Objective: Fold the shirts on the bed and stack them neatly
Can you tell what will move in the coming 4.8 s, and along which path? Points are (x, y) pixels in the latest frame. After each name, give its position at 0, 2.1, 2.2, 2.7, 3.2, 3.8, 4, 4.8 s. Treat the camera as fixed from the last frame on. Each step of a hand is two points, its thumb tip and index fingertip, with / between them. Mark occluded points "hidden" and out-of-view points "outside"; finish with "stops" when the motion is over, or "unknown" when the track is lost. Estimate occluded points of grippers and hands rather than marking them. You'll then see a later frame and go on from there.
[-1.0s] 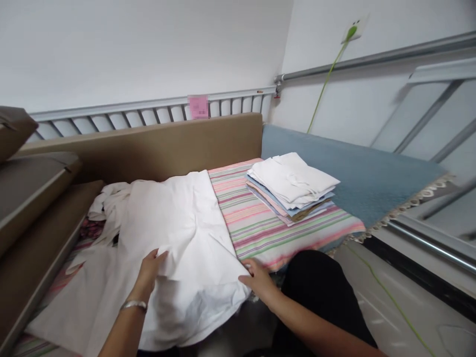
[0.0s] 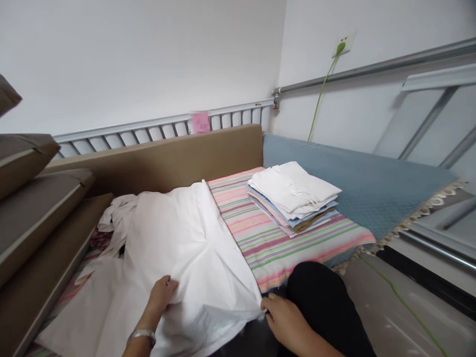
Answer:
white shirt: (180, 268) (187, 215) (188, 224) (180, 258) (183, 261) (179, 260) (181, 260) (183, 253)
left hand: (175, 279)/(174, 279) (212, 188)/(209, 185) (206, 200)/(201, 194) (166, 274)/(161, 274) (177, 259)/(177, 266) (192, 234)/(188, 231) unknown
right hand: (274, 311)/(263, 310) (226, 245)/(220, 242) (226, 241)/(221, 240) (220, 278)/(212, 260) (230, 296)/(223, 283) (239, 283)/(242, 288) (241, 283)/(242, 287) (247, 291)/(237, 279)

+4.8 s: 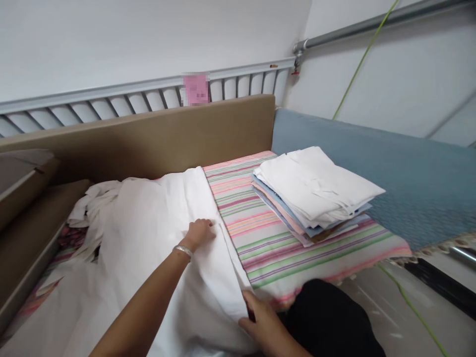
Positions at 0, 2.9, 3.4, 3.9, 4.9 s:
white shirt: (165, 266) (177, 227) (174, 232) (170, 239) (183, 286)
right hand: (244, 322)/(233, 302) (118, 205)/(125, 202) unknown

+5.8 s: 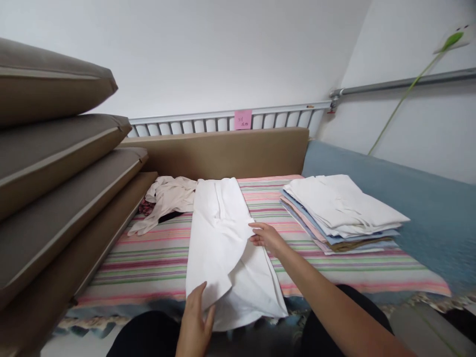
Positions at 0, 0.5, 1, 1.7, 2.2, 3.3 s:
white shirt: (225, 250) (221, 248) (221, 240) (222, 242) (226, 250) (228, 255)
left hand: (210, 307)/(205, 285) (202, 295)/(205, 298) (195, 283)/(192, 273) (217, 272)/(210, 255) (191, 295)/(191, 295) (202, 302)/(201, 297)
right hand: (253, 230)/(249, 225) (207, 209)/(206, 209) (225, 208)/(224, 206) (230, 218)/(228, 211) (274, 260)/(273, 269) (271, 290)/(274, 289)

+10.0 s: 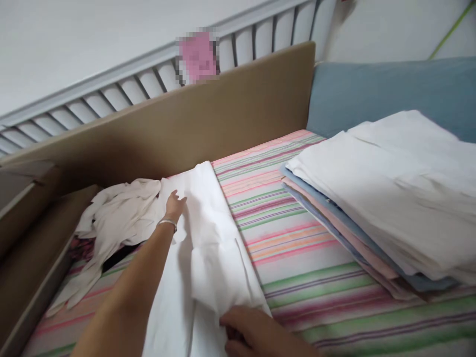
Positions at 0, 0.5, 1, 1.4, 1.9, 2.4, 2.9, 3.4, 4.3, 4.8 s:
white shirt: (201, 263) (208, 311) (209, 314) (210, 321) (209, 321) (205, 320) (209, 308) (197, 327) (198, 304) (200, 318)
left hand: (186, 199)/(177, 192) (198, 291)/(213, 301) (196, 294)/(168, 272) (209, 289)/(203, 262) (207, 293)/(201, 266) (181, 300)/(179, 283) (191, 281)/(187, 290) (177, 282)/(167, 271) (221, 286)/(206, 263) (204, 301)/(194, 274)
right hand: (232, 348)/(220, 335) (246, 314)/(242, 319) (250, 314)/(243, 308) (251, 312)/(245, 312) (248, 311)/(238, 295) (252, 302)/(242, 283) (250, 266)/(242, 250) (240, 344)/(227, 311) (231, 298)/(226, 270) (232, 301)/(228, 274)

